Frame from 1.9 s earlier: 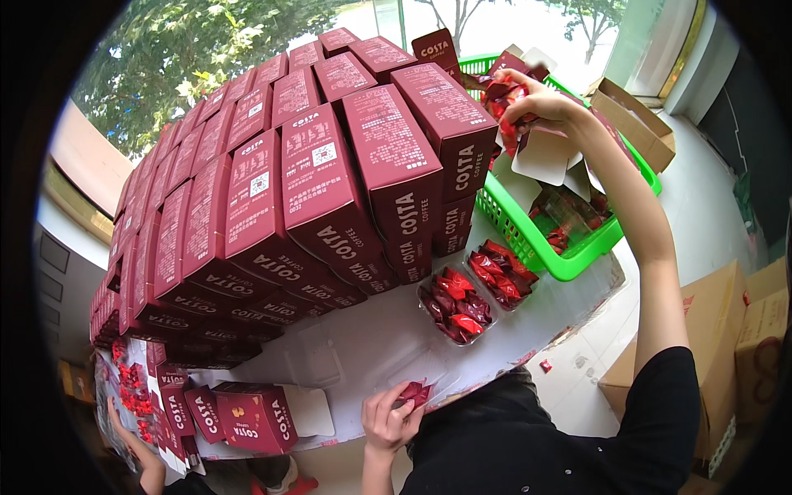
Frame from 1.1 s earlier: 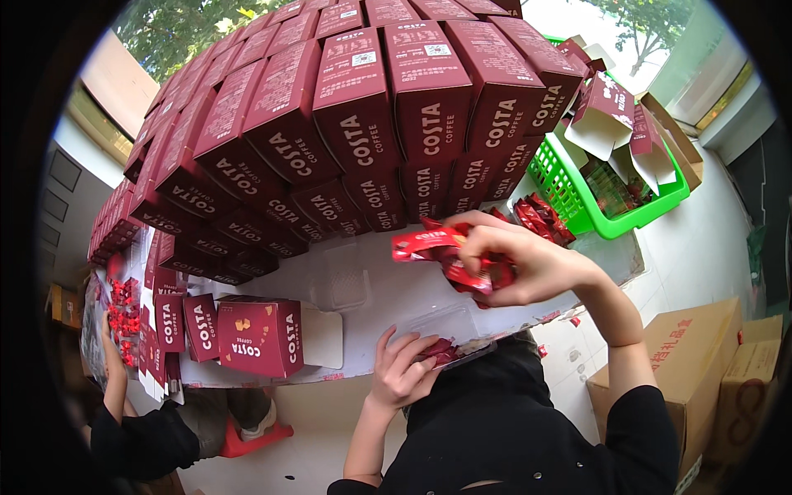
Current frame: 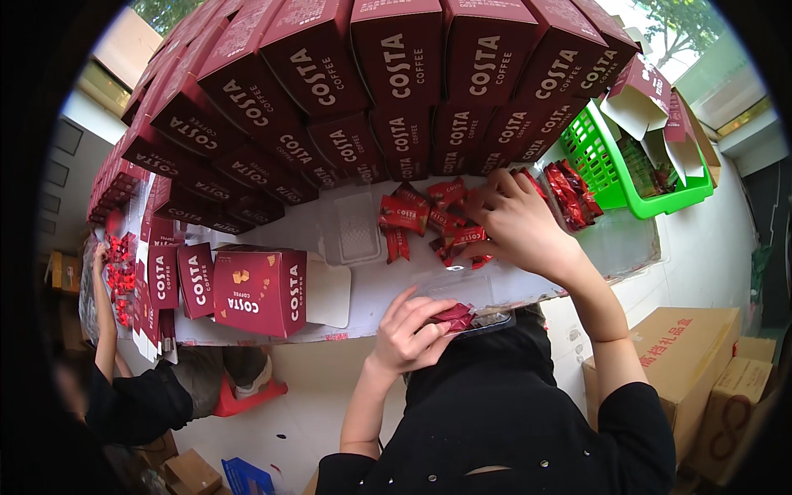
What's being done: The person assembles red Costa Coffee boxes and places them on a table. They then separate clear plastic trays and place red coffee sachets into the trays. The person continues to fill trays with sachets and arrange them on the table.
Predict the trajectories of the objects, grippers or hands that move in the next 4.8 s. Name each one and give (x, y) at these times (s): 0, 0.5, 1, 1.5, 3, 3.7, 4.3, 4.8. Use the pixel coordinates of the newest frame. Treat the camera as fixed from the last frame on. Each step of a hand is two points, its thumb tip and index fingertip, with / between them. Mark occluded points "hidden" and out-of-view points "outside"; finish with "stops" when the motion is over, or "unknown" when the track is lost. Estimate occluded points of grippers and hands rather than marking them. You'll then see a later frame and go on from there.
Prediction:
bright red coffee sachets: (403, 214) (410, 220) (438, 245) (447, 289) (434, 298) (431, 295) stops
red and maroon coffee sachets: hidden hidden hidden (447, 233) (443, 222) (458, 236) (446, 212) (466, 269)
right hand: (473, 250)/(471, 212) (430, 248)/(422, 212) (437, 277)/(414, 239) (465, 309)/(444, 286) (446, 227)/(434, 203) (470, 240)/(451, 221) (453, 221)/(439, 201) (480, 268)/(456, 258)

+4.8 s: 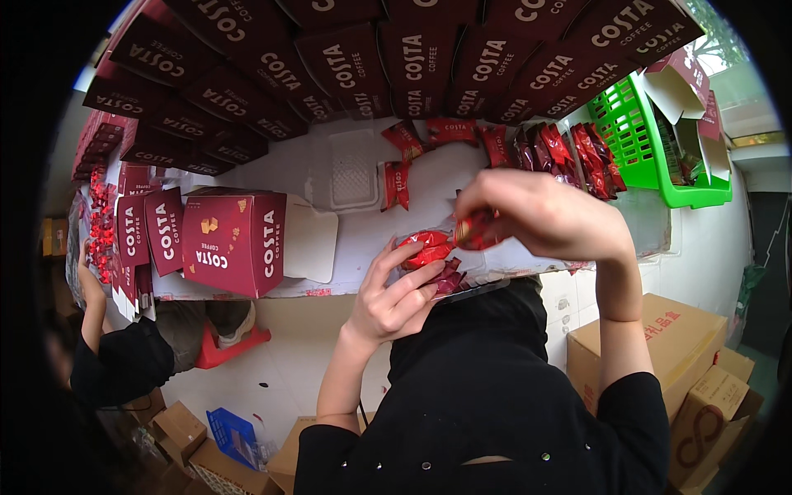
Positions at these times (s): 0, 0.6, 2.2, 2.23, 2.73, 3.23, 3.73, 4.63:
red and maroon coffee sachets: (478, 229) (470, 259) (458, 265) (459, 265) (463, 273) (464, 270) (458, 282) (462, 279)
red coffee sachet: (480, 204) (480, 204) (480, 204) (480, 204) (480, 204) (472, 172) (447, 257) (453, 247)
left hand: (435, 291)/(428, 287) (433, 288)/(427, 286) (427, 282)/(415, 293) (427, 282)/(415, 293) (427, 292)/(458, 271) (424, 295)/(455, 277) (422, 293)/(452, 276) (417, 299)/(446, 271)
right hand: (491, 229)/(466, 215) (485, 284)/(460, 274) (490, 264)/(461, 249) (489, 265)/(463, 249) (493, 264)/(476, 240) (504, 201)/(486, 165) (487, 269)/(450, 243) (454, 176)/(426, 151)

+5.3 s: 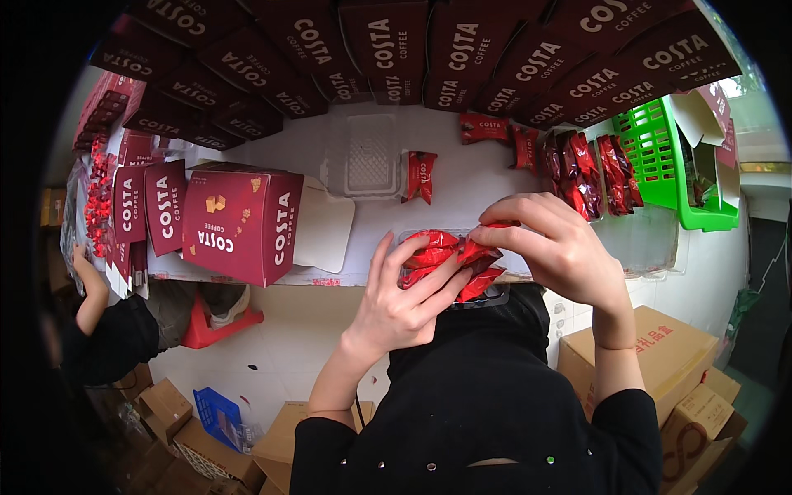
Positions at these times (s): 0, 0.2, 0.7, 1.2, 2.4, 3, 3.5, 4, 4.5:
clear plastic tray: (452, 269) (452, 268) (452, 266) (450, 260) (471, 282) (478, 252) (484, 239) (494, 195) (494, 190)
red coffee sachet: (483, 244) (480, 249) (465, 240) (454, 233) hidden hidden hidden hidden hidden
red coffee sachet: (485, 129) (485, 129) (485, 129) (485, 129) (416, 157) stops
left hand: (433, 295)/(465, 268) (434, 295)/(465, 269) (434, 293)/(464, 269) (434, 292)/(460, 271) (449, 306)/(452, 265) (475, 281)/(477, 250) (475, 274)/(474, 249) (490, 234)/(480, 215) (484, 240)/(477, 218)
right hand: (514, 244)/(481, 231) (514, 260)/(481, 238) (494, 268)/(477, 237) (473, 269)/(478, 230) (434, 193)/(428, 169) (510, 280)/(511, 241) (497, 283)/(511, 240) (686, 227)/(693, 205) (647, 69)/(641, 64)

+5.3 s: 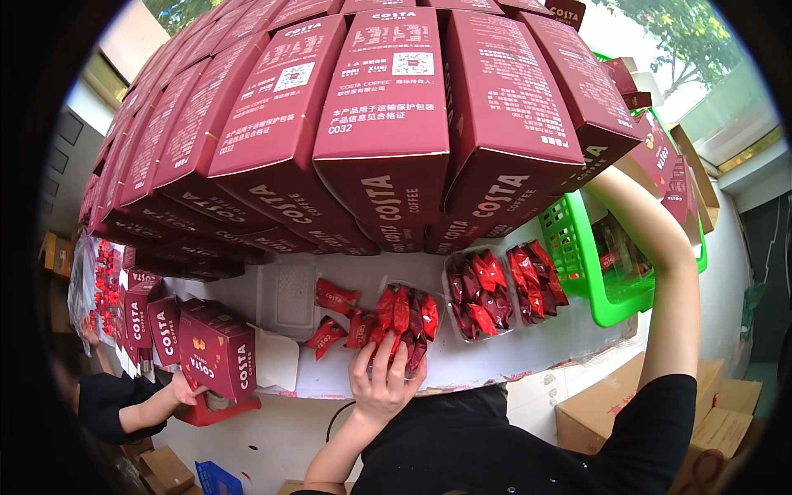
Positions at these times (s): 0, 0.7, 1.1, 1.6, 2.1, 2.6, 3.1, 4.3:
small handful of red coffee sachets: hidden hidden hidden hidden hidden hidden (660, 185) (176, 391)
left hand: (417, 356)/(400, 346) (412, 356)/(397, 345) (405, 359)/(392, 345) (408, 357)/(395, 344) (410, 354)/(398, 343) (411, 354)/(397, 342) (437, 382)/(406, 362) (188, 390)/(165, 395)
right hand: (541, 159)/(543, 158) (547, 123)/(547, 134) (540, 157)/(545, 151) (539, 151)/(541, 141) (536, 140)/(533, 129) (543, 142)/(536, 128) (647, 166)/(642, 157) (435, 408)/(426, 358)

